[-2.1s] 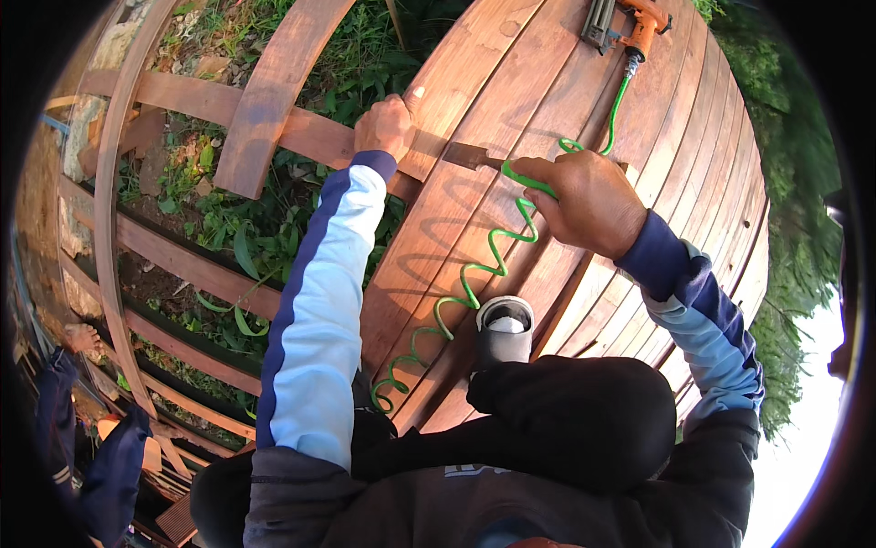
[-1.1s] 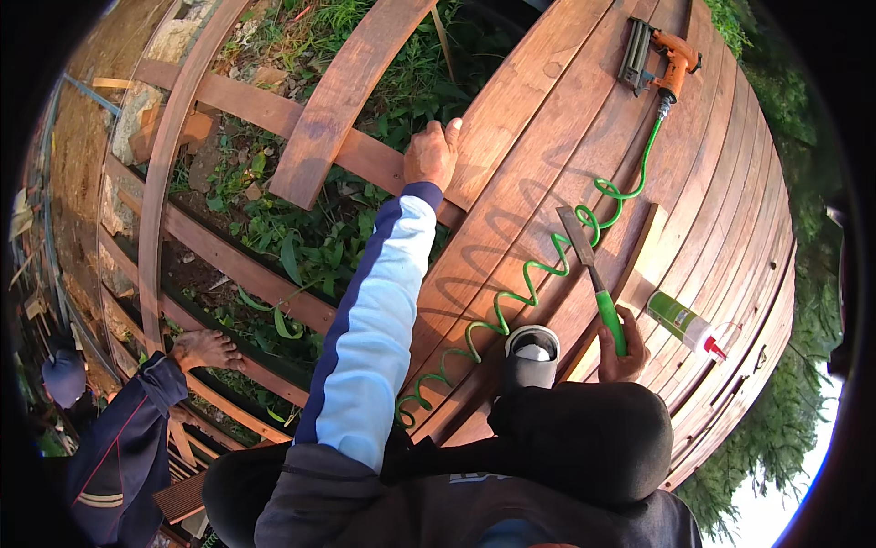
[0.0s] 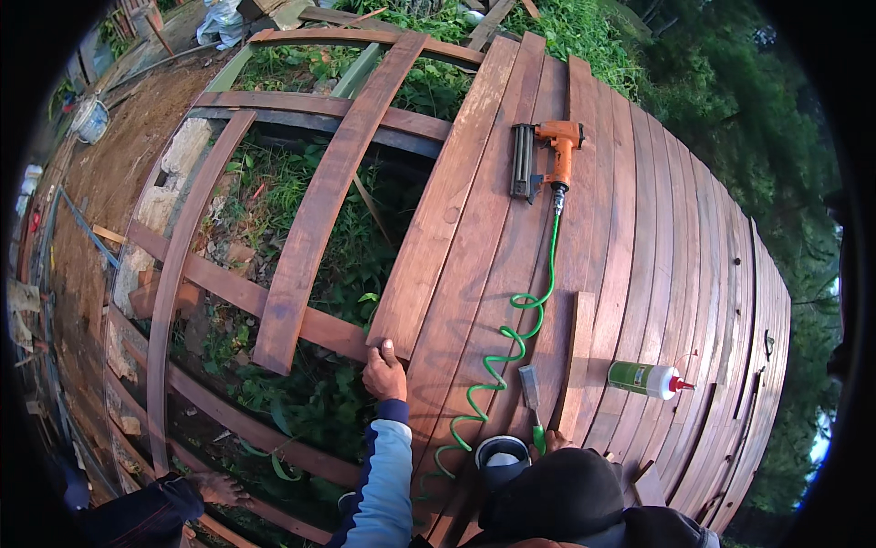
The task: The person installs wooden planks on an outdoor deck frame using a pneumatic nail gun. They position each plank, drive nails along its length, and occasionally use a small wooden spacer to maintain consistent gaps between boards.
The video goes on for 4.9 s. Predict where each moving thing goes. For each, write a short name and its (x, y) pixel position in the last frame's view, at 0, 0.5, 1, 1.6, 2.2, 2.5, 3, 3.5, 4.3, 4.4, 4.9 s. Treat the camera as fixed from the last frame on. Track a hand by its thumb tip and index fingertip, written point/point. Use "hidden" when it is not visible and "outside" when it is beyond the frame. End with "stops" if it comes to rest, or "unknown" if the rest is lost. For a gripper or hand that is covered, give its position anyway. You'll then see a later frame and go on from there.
orange pneumatic nail gun: (547, 153) (547, 153) (547, 153) (547, 153) (539, 164) (536, 172) (534, 252) (417, 328) (395, 340) stops
left hand: (389, 340)/(381, 355) (390, 340)/(383, 353) (388, 339)/(380, 352) (387, 350)/(383, 359) (392, 354)/(388, 360) (396, 352)/(393, 360) (395, 347)/(392, 357) (393, 404)/(385, 406) stops
right hand: (534, 450)/(547, 434) (536, 447)/(550, 437) (534, 448)/(550, 443) (582, 193)/(587, 199) (542, 171)/(549, 171) (547, 170)/(550, 168) (556, 234)/(545, 234) (431, 334)/(429, 325) (400, 344)/(407, 341) stops

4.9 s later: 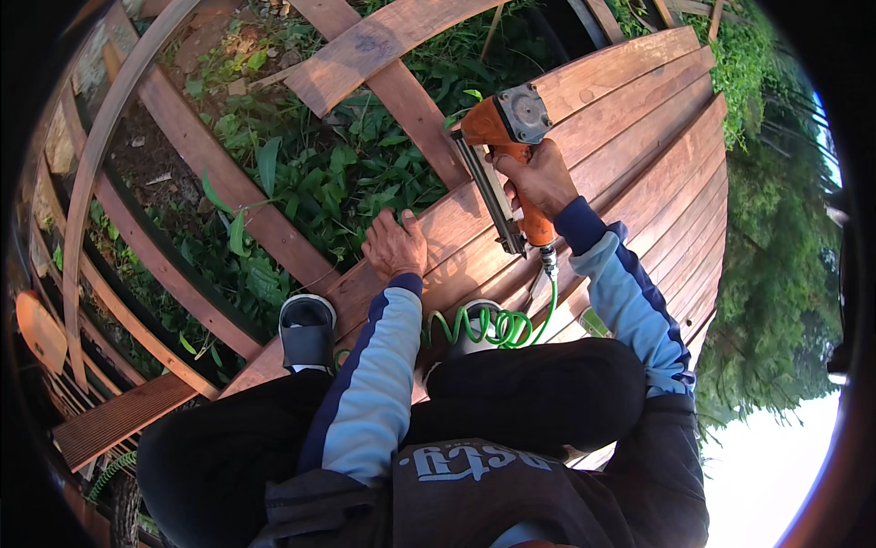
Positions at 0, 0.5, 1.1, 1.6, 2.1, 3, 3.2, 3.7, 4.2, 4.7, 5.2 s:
orange pneumatic nail gun: (506, 156) (508, 157) (500, 160) (502, 161) (510, 161) (619, 189) (689, 223) (665, 190) (665, 194) (645, 165) (559, 161)
right hand: (498, 159)/(496, 161) (493, 157)/(494, 149) (496, 159)/(492, 157) (490, 162)/(490, 158) (494, 162)/(497, 154) (608, 184)/(603, 171) (687, 219)/(683, 209) (659, 179)/(651, 172) (654, 178)/(647, 174) (635, 149)/(629, 148) (542, 160)/(539, 151)

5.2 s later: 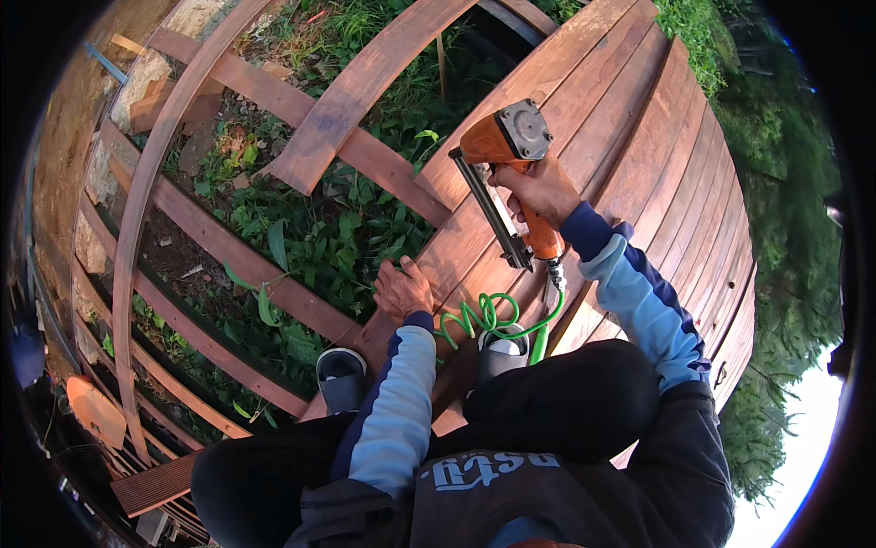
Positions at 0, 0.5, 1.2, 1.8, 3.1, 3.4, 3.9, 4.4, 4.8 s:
orange pneumatic nail gun: (509, 170) (476, 178) (474, 177) (474, 185) (497, 212) (498, 207) (490, 203) (492, 199) (494, 197)
right hand: (498, 175)/(497, 167) (466, 187)/(463, 184) (466, 183)/(467, 181) (466, 191)/(468, 190) (491, 218)/(495, 221) (491, 212)/(493, 214) (480, 207)/(481, 207) (482, 204)/(484, 202) (483, 200)/(485, 200)

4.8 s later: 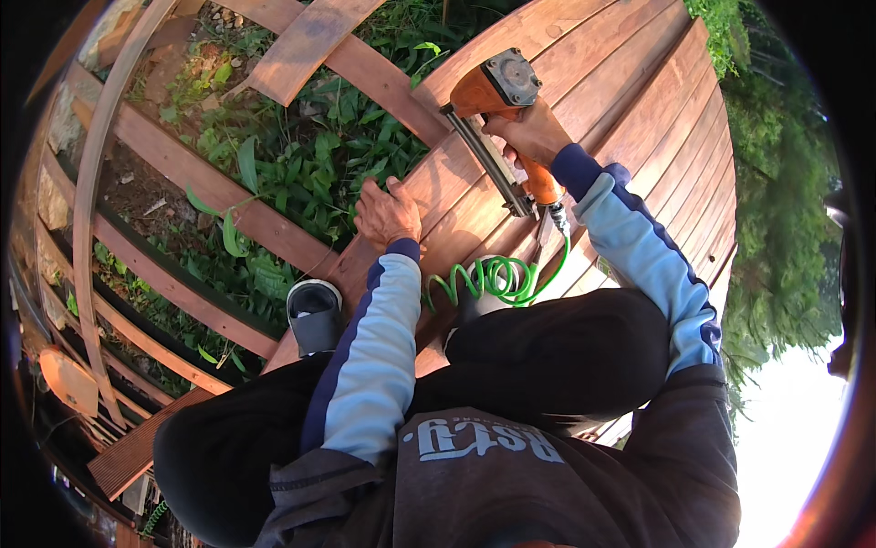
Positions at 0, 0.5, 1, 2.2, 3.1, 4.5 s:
orange pneumatic nail gun: (501, 121) (522, 121) (508, 138) (510, 134) (630, 182) (607, 195)
left hand: (393, 179)/(372, 182) (390, 179)/(372, 182) (390, 178)/(372, 181) (389, 183)/(372, 185) (388, 83)/(386, 74) (397, 90)/(391, 74)
right hand: (490, 122)/(490, 123) (505, 122)/(504, 120) (496, 141)/(495, 139) (498, 144)/(496, 132) (646, 178)/(636, 170) (627, 197)/(617, 194)

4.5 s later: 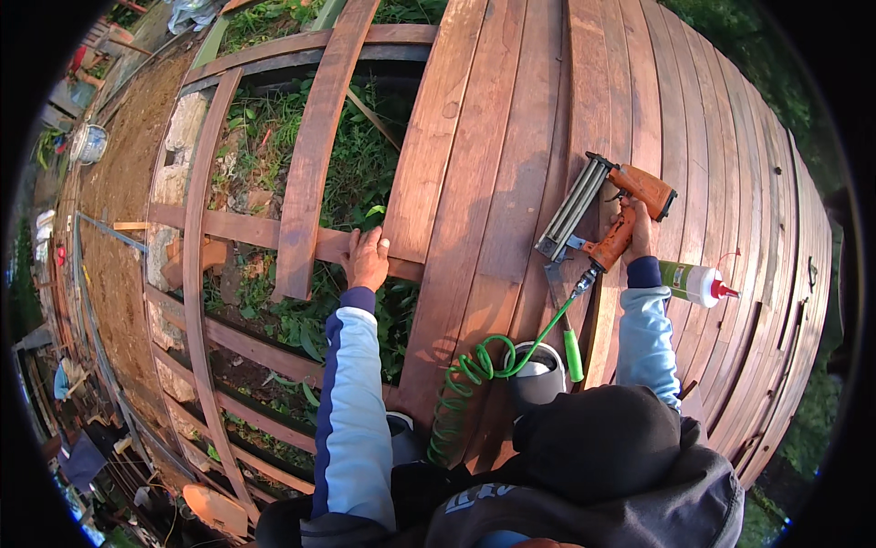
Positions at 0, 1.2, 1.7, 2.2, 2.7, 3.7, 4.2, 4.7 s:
left hand: (384, 242)/(377, 230) (417, 249)/(380, 231) (424, 257)/(380, 242) (412, 267)/(396, 274) (427, 260)/(385, 265) (416, 259)/(398, 262) (418, 271)/(393, 274) (428, 266)/(397, 277)
right hand: (632, 198)/(624, 200) (611, 305)/(626, 298) (603, 322)/(619, 309) (622, 324)/(632, 311) (627, 323)/(636, 311) (580, 294)/(580, 275) (449, 199)/(437, 174) (454, 206)/(435, 182)

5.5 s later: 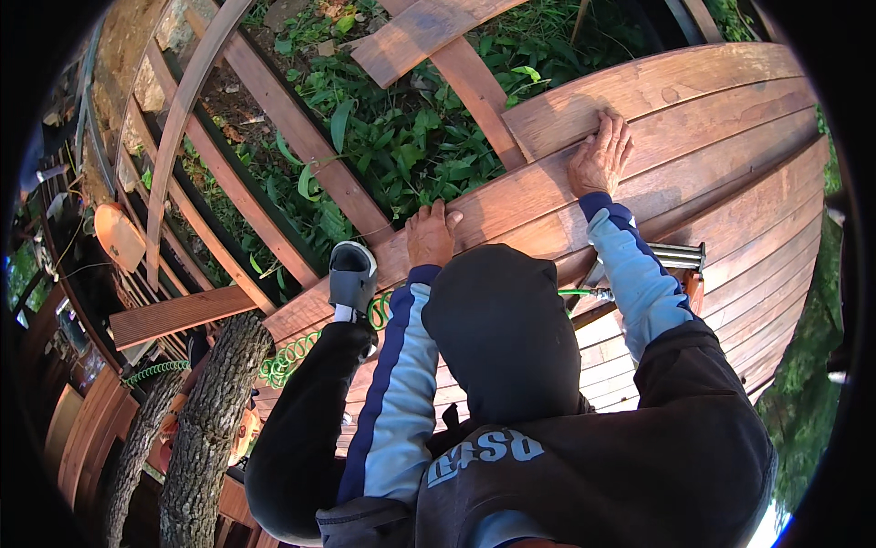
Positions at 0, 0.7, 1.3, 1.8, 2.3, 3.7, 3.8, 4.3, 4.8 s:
left hand: (460, 214)/(441, 203) (470, 207)/(452, 199) (480, 202)/(466, 193) (441, 196)/(430, 181) (370, 259)/(362, 250) (340, 308)/(309, 284) (338, 308)/(309, 279) (340, 304)/(309, 273) (336, 305)/(308, 272)
right hand: (588, 140)/(601, 113) (595, 129)/(610, 106) (609, 116)/(620, 95) (613, 109)/(622, 89) (612, 106)/(622, 85) (594, 132)/(611, 107) stops

